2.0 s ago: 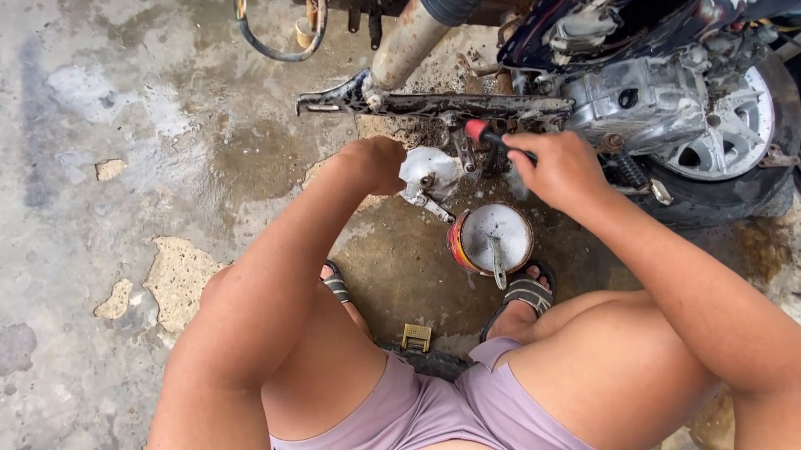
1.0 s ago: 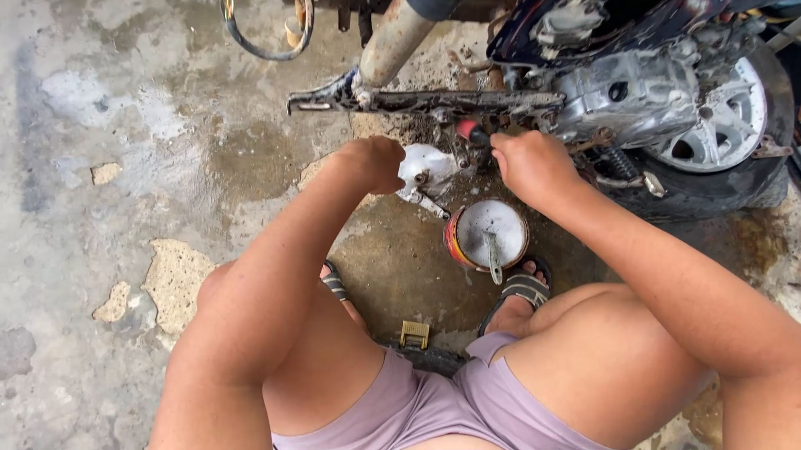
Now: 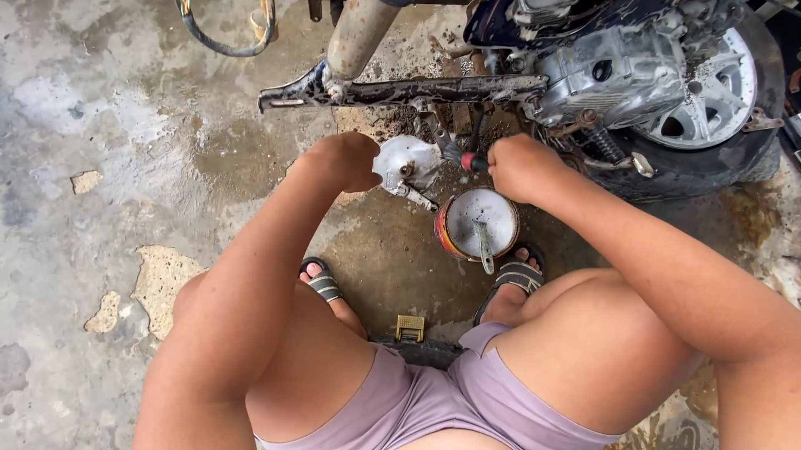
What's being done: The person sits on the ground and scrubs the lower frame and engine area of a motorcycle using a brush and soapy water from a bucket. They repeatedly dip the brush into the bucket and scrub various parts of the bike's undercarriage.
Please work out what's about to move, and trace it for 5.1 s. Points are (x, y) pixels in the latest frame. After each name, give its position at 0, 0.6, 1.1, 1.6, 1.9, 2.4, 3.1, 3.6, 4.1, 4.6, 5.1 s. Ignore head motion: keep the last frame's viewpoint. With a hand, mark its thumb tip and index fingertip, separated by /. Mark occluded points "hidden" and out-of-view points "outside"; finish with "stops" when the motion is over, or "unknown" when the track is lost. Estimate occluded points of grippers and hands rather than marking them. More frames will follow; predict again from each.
black detailing brush with red collar: (488, 165) (495, 223) (460, 161) (444, 182) (429, 170) (442, 182) (439, 168) (449, 203) (452, 209) (454, 205) (446, 210)
left hand: (378, 179)/(368, 159) (371, 183)/(363, 167) (346, 181)/(361, 162) (344, 187)/(340, 170) (357, 193)/(356, 176) (357, 196)/(366, 175) (347, 193)/(349, 172) (346, 190)/(351, 170) (344, 191)/(353, 168) (346, 193)/(352, 171) (340, 191)/(344, 170)
right hand: (493, 169)/(498, 181) (504, 235)/(502, 234) (481, 179)/(468, 164) (463, 204)/(452, 190) (439, 187)/(431, 174) (454, 202)/(448, 187) (449, 192)/(433, 179) (463, 220)/(455, 205) (465, 226)/(457, 212) (472, 226)/(462, 217) (457, 219)/(440, 201)

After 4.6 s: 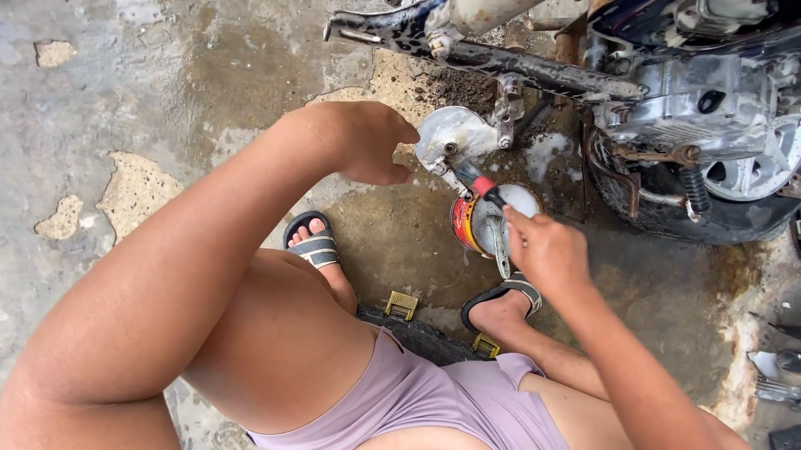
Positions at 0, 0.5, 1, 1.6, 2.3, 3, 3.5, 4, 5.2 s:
black detailing brush with red collar: (499, 202) (492, 208) (506, 180) (499, 171) (481, 169) (494, 177) (489, 159) (482, 159) (494, 150)
left hand: (403, 168)/(410, 140) (399, 165)/(403, 138) (387, 169)/(388, 141) (360, 202)/(366, 180) (369, 199)/(371, 175) (374, 192)/(379, 170) (369, 190)/(380, 164) (369, 187)/(374, 162) (370, 183)/(376, 156)
right hand: (513, 231)/(504, 218) (503, 221)/(488, 195) (479, 176)/(482, 159) (463, 164)/(467, 160) (458, 174)/(466, 175) (457, 164)/(461, 158) (453, 157)/(458, 161) (459, 164)/(464, 168) (462, 150)/(467, 154)

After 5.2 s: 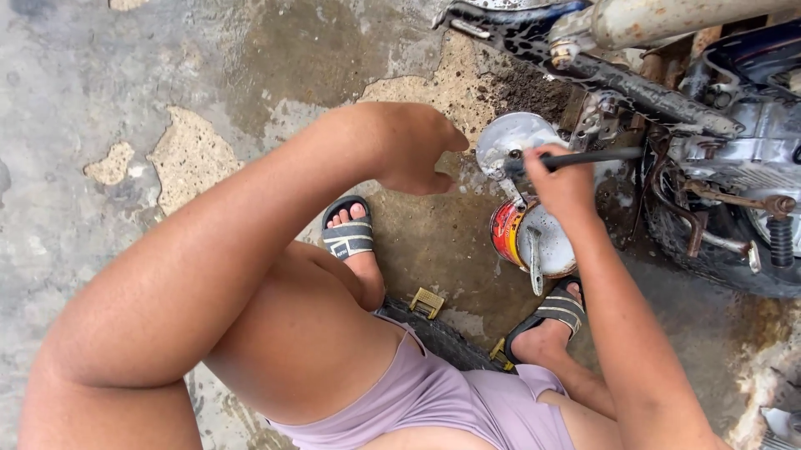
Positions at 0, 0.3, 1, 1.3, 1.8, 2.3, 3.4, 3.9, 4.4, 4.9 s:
black detailing brush with red collar: (559, 160) (537, 165) (549, 151) (539, 162) (542, 165) (550, 156) (551, 156) (545, 157) (530, 154) (550, 158)
right hand: (526, 155)/(529, 160) (516, 172)/(525, 176) (518, 155)/(523, 159) (511, 160)/(520, 163) (513, 163)/(521, 165) (519, 150)/(524, 153) (519, 153)/(524, 157) (517, 157)/(523, 161) (515, 159)/(518, 171) (519, 156)/(522, 165)

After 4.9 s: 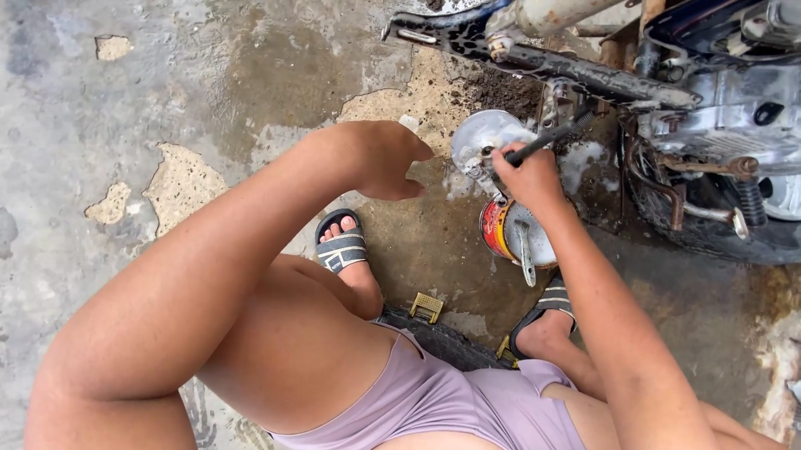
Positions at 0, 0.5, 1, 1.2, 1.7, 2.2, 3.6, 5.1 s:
black detailing brush with red collar: (521, 155) (510, 155) (525, 154) (550, 180) (566, 189) (505, 177) (517, 182) (529, 174)
right hand: (491, 157)/(496, 165) (492, 159)/(498, 165) (495, 151)/(499, 154) (524, 185)/(527, 188) (532, 184)/(533, 191) (478, 169)/(477, 166) (489, 175)/(492, 167) (496, 170)/(497, 166)

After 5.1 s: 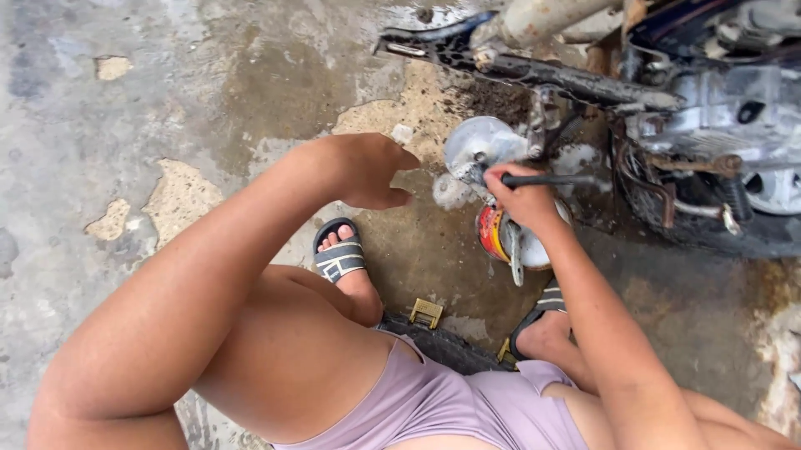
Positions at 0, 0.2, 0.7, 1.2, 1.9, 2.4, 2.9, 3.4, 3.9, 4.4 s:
black detailing brush with red collar: (519, 181) (516, 183) (523, 181) (499, 169) (515, 163) (512, 170) (493, 184) (511, 169) (490, 163) (467, 170)
right hand: (487, 178)/(488, 175) (486, 181)/(486, 179) (491, 172)/(490, 170) (470, 162)/(470, 155) (482, 154)/(482, 149) (483, 158)/(485, 155) (462, 181)/(469, 169) (473, 151)/(477, 149) (473, 145)/(477, 150) (444, 162)/(453, 162)

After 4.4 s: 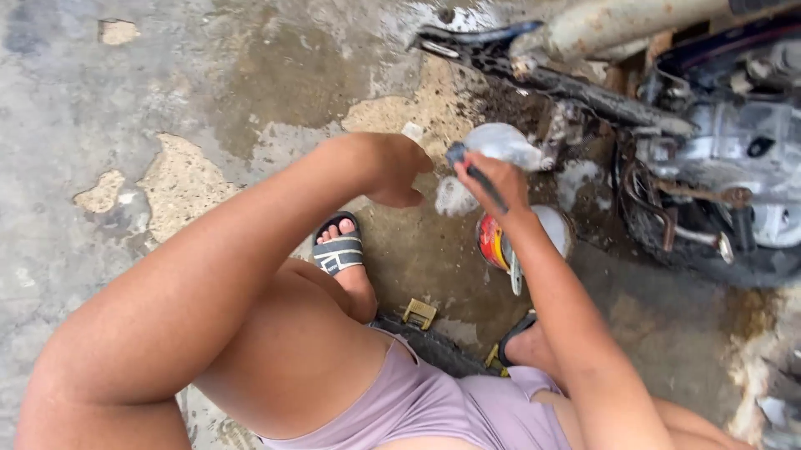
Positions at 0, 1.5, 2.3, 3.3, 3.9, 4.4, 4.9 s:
black detailing brush with red collar: (477, 175) (467, 139) (487, 133) (488, 134) (493, 175) (524, 189) (510, 194)
right hand: (454, 165)/(464, 165) (454, 165)/(475, 172) (462, 150)/(485, 158) (467, 156)/(486, 166) (470, 182)/(477, 186) (493, 192)/(494, 196) (490, 204)/(501, 213)

